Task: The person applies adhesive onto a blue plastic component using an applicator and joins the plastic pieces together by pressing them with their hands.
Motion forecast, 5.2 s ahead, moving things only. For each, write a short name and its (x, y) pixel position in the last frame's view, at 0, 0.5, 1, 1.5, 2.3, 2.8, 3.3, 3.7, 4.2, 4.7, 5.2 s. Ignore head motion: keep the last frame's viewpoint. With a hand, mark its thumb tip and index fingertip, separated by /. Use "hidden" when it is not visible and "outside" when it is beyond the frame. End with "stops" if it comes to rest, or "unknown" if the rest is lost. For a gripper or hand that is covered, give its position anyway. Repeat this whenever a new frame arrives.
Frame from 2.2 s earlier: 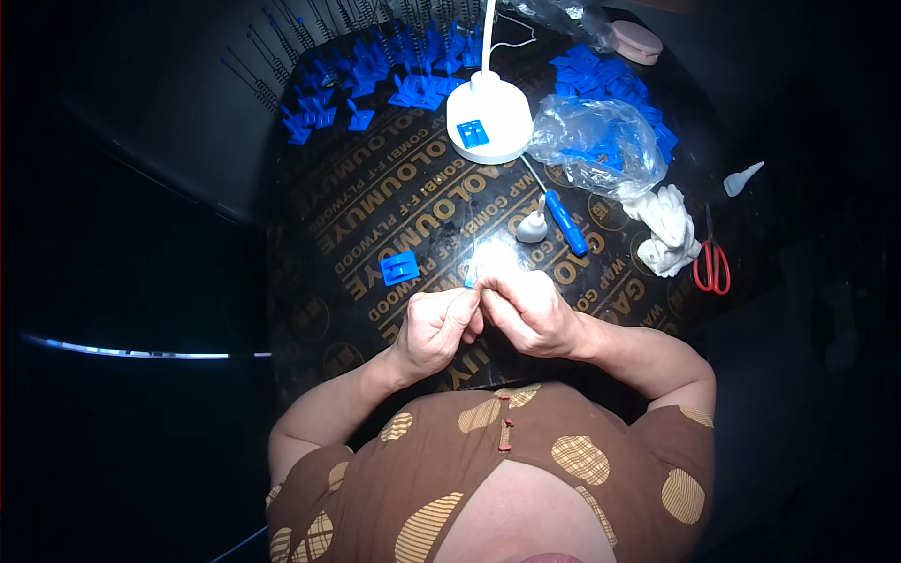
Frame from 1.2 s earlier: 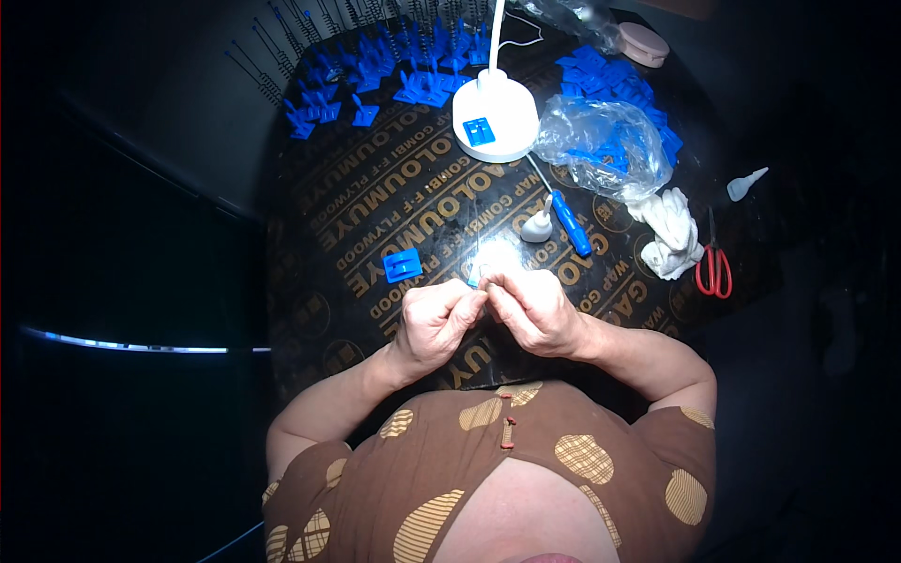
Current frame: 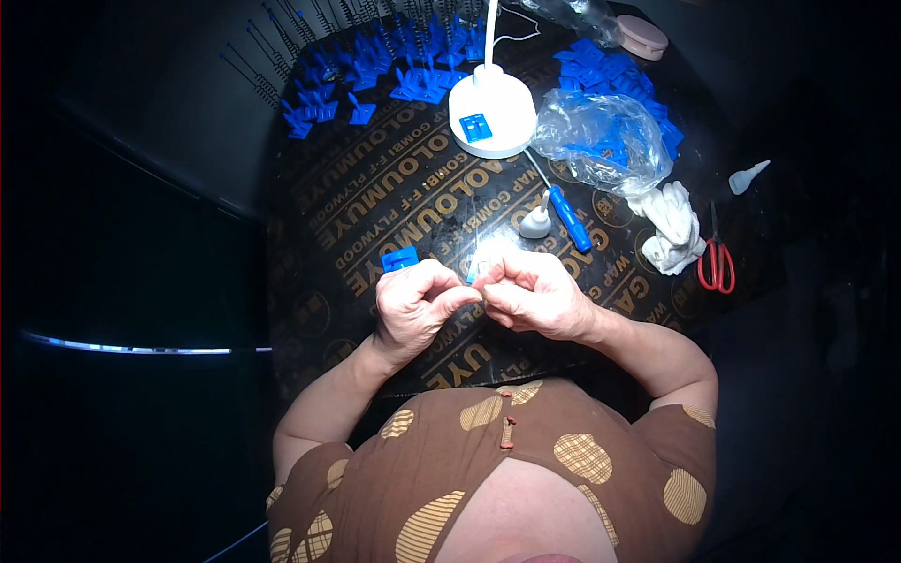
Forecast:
left hand: (478, 296)/(455, 292) (483, 311)/(456, 296) (483, 310)/(458, 299) (477, 297)/(456, 299) (460, 285)/(467, 315) (443, 303)/(455, 387) (464, 310)/(467, 389) (470, 315)/(470, 393) (462, 303)/(450, 423) (463, 299)/(455, 420) (469, 307)/(461, 416)
right hand: (484, 291)/(474, 291) (484, 305)/(486, 307) (484, 308)/(486, 310) (484, 290)/(481, 300) (487, 313)/(486, 297) (488, 321)/(481, 298) (489, 324)/(481, 309) (486, 324)/(483, 310) (488, 314)/(473, 310) (485, 313)/(475, 301) (487, 313)/(484, 305)

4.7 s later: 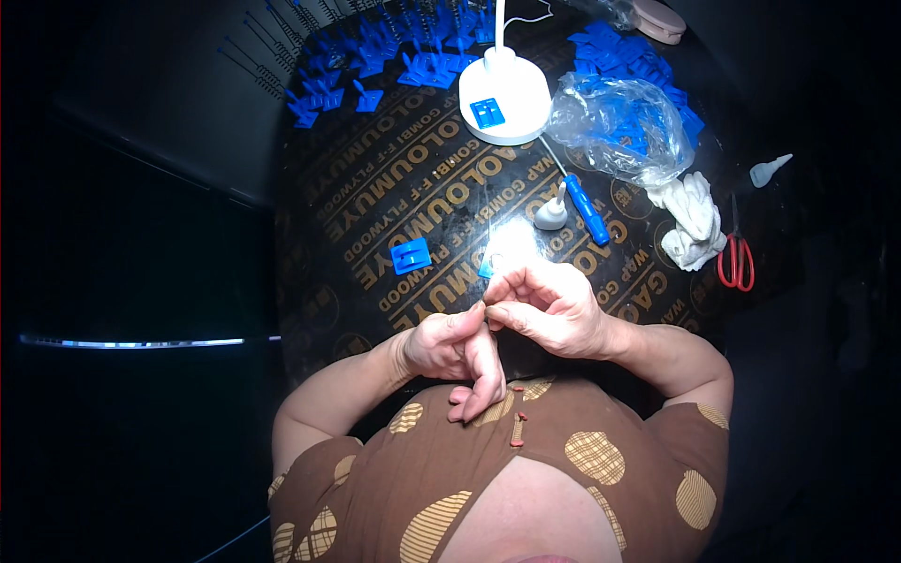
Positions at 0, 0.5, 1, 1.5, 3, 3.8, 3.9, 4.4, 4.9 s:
left hand: (474, 296)/(465, 420) (481, 304)/(472, 416) (483, 318)/(474, 418) (484, 317)/(480, 414) (485, 292)/(485, 405) (486, 305)/(487, 408) (491, 310)/(486, 407) (490, 302)/(490, 406) (461, 262)/(471, 263)
right hand: (497, 310)/(487, 298) (500, 311)/(497, 302) (499, 321)/(500, 315) (502, 315)/(505, 310) (506, 299)/(503, 291) (505, 306)/(510, 303) (505, 306)/(510, 303) (506, 298)/(509, 297) (528, 284)/(534, 285)

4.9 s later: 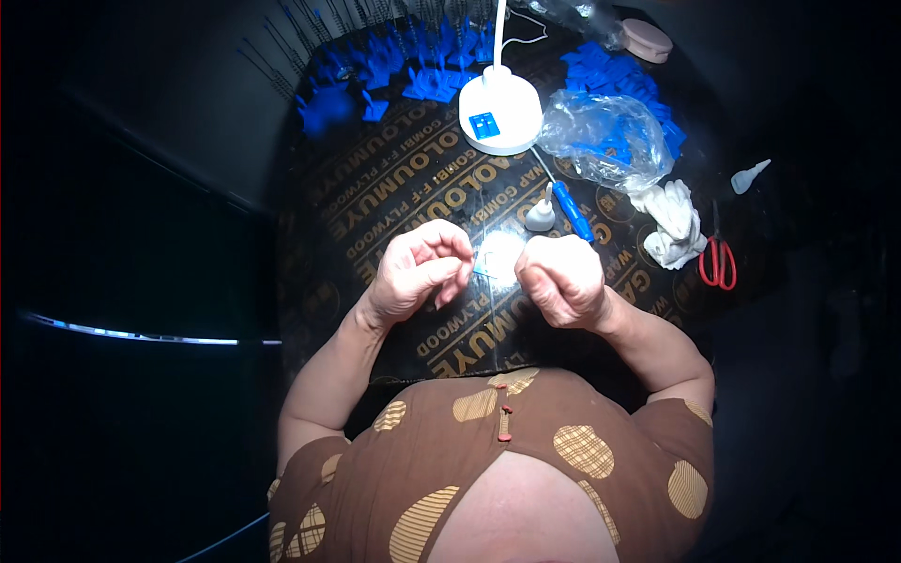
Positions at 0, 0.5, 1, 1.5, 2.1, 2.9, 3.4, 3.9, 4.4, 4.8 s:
blue square plastic base with thin rod: (486, 266) (486, 262) (488, 251) (497, 254) (513, 277) (502, 293) (493, 287) stops
left hand: (457, 257)/(465, 258) (496, 268)/(466, 255) (486, 256)/(471, 253) (483, 252)/(496, 262) (496, 269)/(513, 278) (503, 311)/(499, 278) (490, 302)/(487, 281) (507, 523)/(544, 499) (545, 495)/(570, 473) (606, 493)/(625, 486)
right hand: (518, 276)/(523, 277) (539, 245)/(533, 236) (518, 261)/(514, 253) (504, 256)/(515, 221) (515, 251)/(513, 252) (549, 233)/(541, 212) (543, 293)/(529, 282) (603, 504)/(582, 511) (608, 490)/(596, 488) (700, 508)/(686, 501)

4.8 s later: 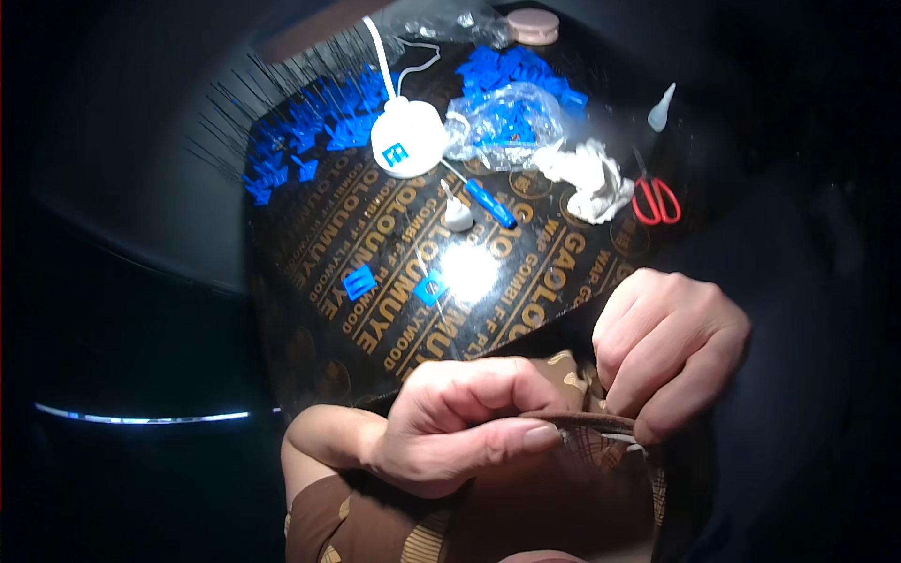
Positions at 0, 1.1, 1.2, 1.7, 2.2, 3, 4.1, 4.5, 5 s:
left hand: (537, 436)/(561, 427) (496, 526)/outside (484, 529)/outside (521, 488)/(615, 497) outside outside (326, 537)/(323, 541) (335, 521)/(340, 509) (365, 481)/(348, 500)
right hand: (658, 433)/(639, 430) (656, 340)/(655, 320) (628, 345)/(631, 330) (636, 311)/(620, 300) (581, 304)/(574, 302) (557, 312)/(547, 312) (553, 288)/(538, 295) (542, 287)/(530, 295) (523, 295)/(510, 297)

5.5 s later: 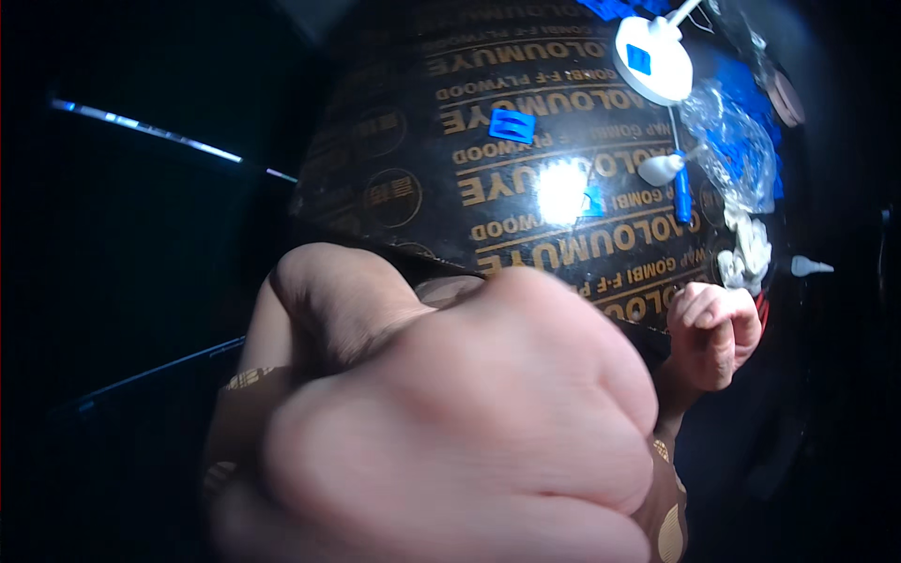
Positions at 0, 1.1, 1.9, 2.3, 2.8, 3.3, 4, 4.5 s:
left hand: (537, 508)/(462, 498) (493, 287)/(494, 288) (552, 172)/(547, 154) (560, 161)/(554, 146) (548, 175)/(578, 177) (766, 500)/(802, 396) (735, 497)/(758, 436) (638, 456)/(536, 455)
right hand: (725, 331)/(706, 318) (678, 315)/(670, 317) (686, 206)/(685, 200) (680, 200)/(685, 178) (682, 230)/(693, 213) (636, 288)/(646, 250) (605, 287)/(608, 258) (590, 283)/(596, 253)

